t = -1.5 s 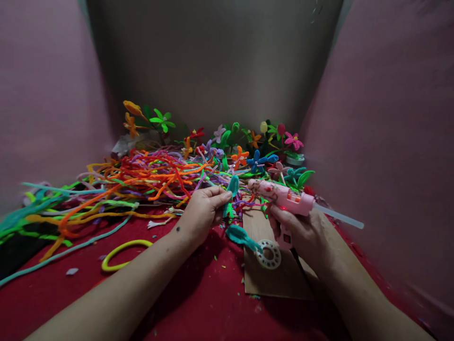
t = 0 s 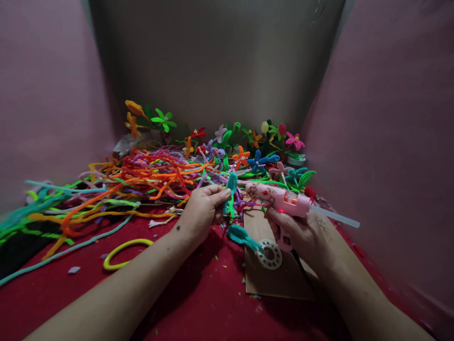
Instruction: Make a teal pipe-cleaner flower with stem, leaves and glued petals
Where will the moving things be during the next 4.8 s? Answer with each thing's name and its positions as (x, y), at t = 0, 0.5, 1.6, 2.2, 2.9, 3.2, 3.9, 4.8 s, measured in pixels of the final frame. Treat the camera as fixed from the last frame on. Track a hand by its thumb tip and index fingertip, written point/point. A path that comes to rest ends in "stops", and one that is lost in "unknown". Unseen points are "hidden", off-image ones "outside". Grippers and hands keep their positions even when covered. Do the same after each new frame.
pink hot glue gun: (284, 203) (290, 202) (315, 214) (326, 240) stops
teal pipe-cleaner petal: hidden hidden (291, 211) (291, 211) (294, 198) (295, 192) (254, 182) (251, 192)
left hand: (235, 192)/(226, 202) (236, 193)/(226, 203) (233, 191)/(226, 198) (234, 193)/(227, 198) (234, 191)/(225, 198) (236, 193)/(230, 199) (238, 195)/(234, 198) (237, 191)/(234, 193)
right hand: (272, 213)/(277, 226) (274, 209)/(284, 224) (308, 221)/(299, 206) (325, 251)/(315, 221) (290, 201)/(287, 204) (298, 185)/(291, 192) (250, 191)/(250, 196) (248, 200)/(251, 207)

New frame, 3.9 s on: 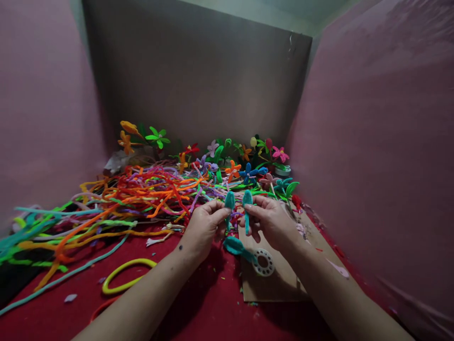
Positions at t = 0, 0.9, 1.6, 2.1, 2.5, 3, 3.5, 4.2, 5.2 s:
teal pipe-cleaner petal: (230, 201) (229, 197) (238, 209) (237, 209) (245, 216) (236, 207) (241, 209) stops
teal pipe-cleaner petal: (247, 199) (245, 207) (243, 214) (242, 215) (250, 218) (254, 205) (252, 209) (250, 209) (247, 209)
left hand: (233, 210)/(230, 212) (232, 207)/(230, 208) (242, 216)/(240, 218) (239, 214)/(238, 219) (247, 221)/(249, 226) (236, 215)/(232, 219) (242, 220)/(235, 225) stops
right hand: (244, 206)/(244, 210) (242, 213)/(246, 219) (239, 220)/(245, 228) (240, 223)/(243, 230) (241, 220)/(245, 226) (251, 211)/(252, 214) (250, 215)/(253, 219) (248, 216)/(251, 219) (245, 216)/(247, 218)

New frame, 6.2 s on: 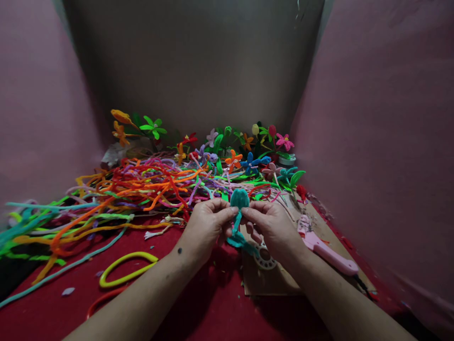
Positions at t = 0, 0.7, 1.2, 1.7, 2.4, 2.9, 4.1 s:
teal pipe-cleaner petal: (237, 199) (239, 199) (238, 198) (230, 203) (230, 208) (233, 209) (242, 199)
teal pipe-cleaner petal: (243, 199) (246, 200) (244, 199) (236, 204) (236, 207) (239, 208) (250, 199)
left hand: (238, 208)/(234, 216) (240, 208)/(235, 212) (240, 204)/(237, 210) (231, 197)/(230, 191) (231, 202)/(233, 203) (230, 205)/(237, 205) (237, 204)/(237, 200)
right hand: (240, 210)/(243, 217) (240, 208)/(233, 215) (237, 211)/(240, 219) (236, 218)/(242, 228) (234, 217)/(237, 226) (236, 219)/(239, 224) (256, 203)/(247, 205)

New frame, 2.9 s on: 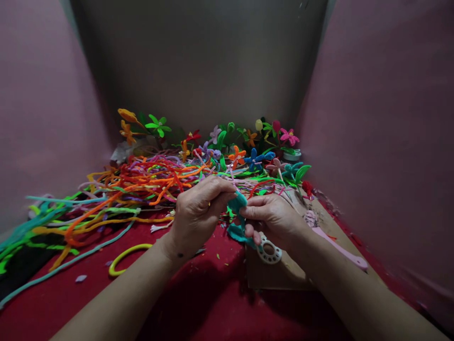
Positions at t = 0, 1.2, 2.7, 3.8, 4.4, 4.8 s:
teal pipe-cleaner petal: (235, 202) (244, 191) (245, 194) (244, 192) (241, 203) (240, 206)
teal pipe-cleaner petal: (240, 201) (252, 192) (251, 195) (250, 195) (247, 204) (246, 206)
left hand: (232, 197)/(239, 197) (239, 196)/(239, 192) (234, 201)/(239, 198) (238, 194)/(240, 186) (239, 200)/(240, 204) (238, 200)/(240, 206)
right hand: (238, 211)/(242, 217) (258, 196)/(249, 198) (255, 200)/(246, 207) (250, 205)/(250, 215) (245, 216)/(248, 224) (243, 219)/(251, 227)

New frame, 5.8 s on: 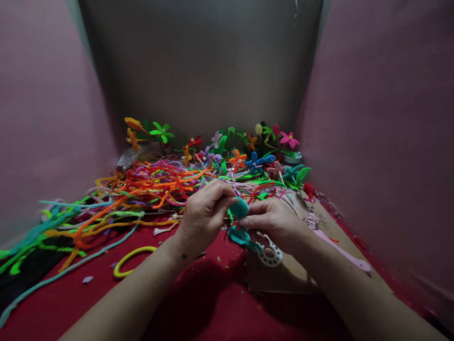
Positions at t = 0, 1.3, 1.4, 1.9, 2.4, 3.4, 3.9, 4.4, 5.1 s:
teal pipe-cleaner petal: (237, 207) (241, 197) (241, 197) (242, 212) (240, 207) (242, 201) (253, 185) (254, 183) (246, 194)
teal pipe-cleaner petal: (243, 207) (248, 200) (248, 199) (250, 213) (248, 207) (248, 202) (259, 186) (260, 184) (252, 194)
left hand: (234, 199)/(236, 205) (244, 204)/(243, 206) (244, 204)/(243, 206) (241, 208)/(249, 209) (242, 206)/(242, 187) (236, 200)/(234, 203) (229, 189)/(229, 192) (242, 201)/(240, 206) (247, 203)/(247, 199)
right hand: (241, 225)/(243, 231) (244, 205)/(244, 217) (244, 204)/(242, 216) (252, 210)/(238, 209) (254, 206)/(241, 203) (254, 201)/(246, 203) (252, 197)/(255, 204) (255, 197)/(258, 199) (245, 211)/(251, 215)

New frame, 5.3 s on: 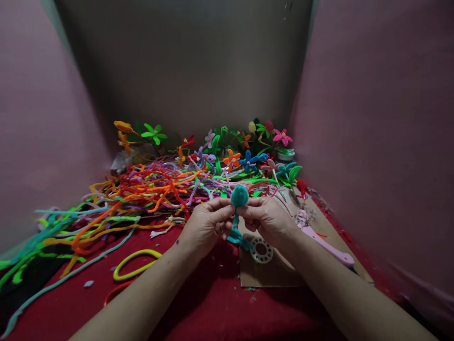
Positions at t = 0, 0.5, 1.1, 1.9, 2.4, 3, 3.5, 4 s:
pink hot glue gun: (309, 232) (309, 232) (309, 232) (309, 232) (309, 232) (309, 232) (307, 236) (337, 232)
teal pipe-cleaner petal: (237, 196) (237, 199) (240, 198) (238, 203) (238, 207) (236, 201) (235, 198) (228, 193)
teal pipe-cleaner petal: (243, 196) (243, 199) (245, 197) (244, 202) (242, 207) (242, 202) (240, 200) (233, 194)
left hand: (237, 207)/(237, 207) (236, 207)/(237, 212) (237, 209)/(235, 214) (236, 216)/(234, 231) (237, 217)/(233, 232) (234, 213)/(230, 228) (234, 211)/(231, 225) (231, 206)/(228, 220)
right hand: (237, 212)/(243, 216) (234, 209)/(249, 212) (239, 208)/(239, 204) (239, 204)/(236, 191) (241, 202)/(238, 199) (268, 191)/(264, 177) (319, 243)/(310, 216) (322, 243)/(318, 230)

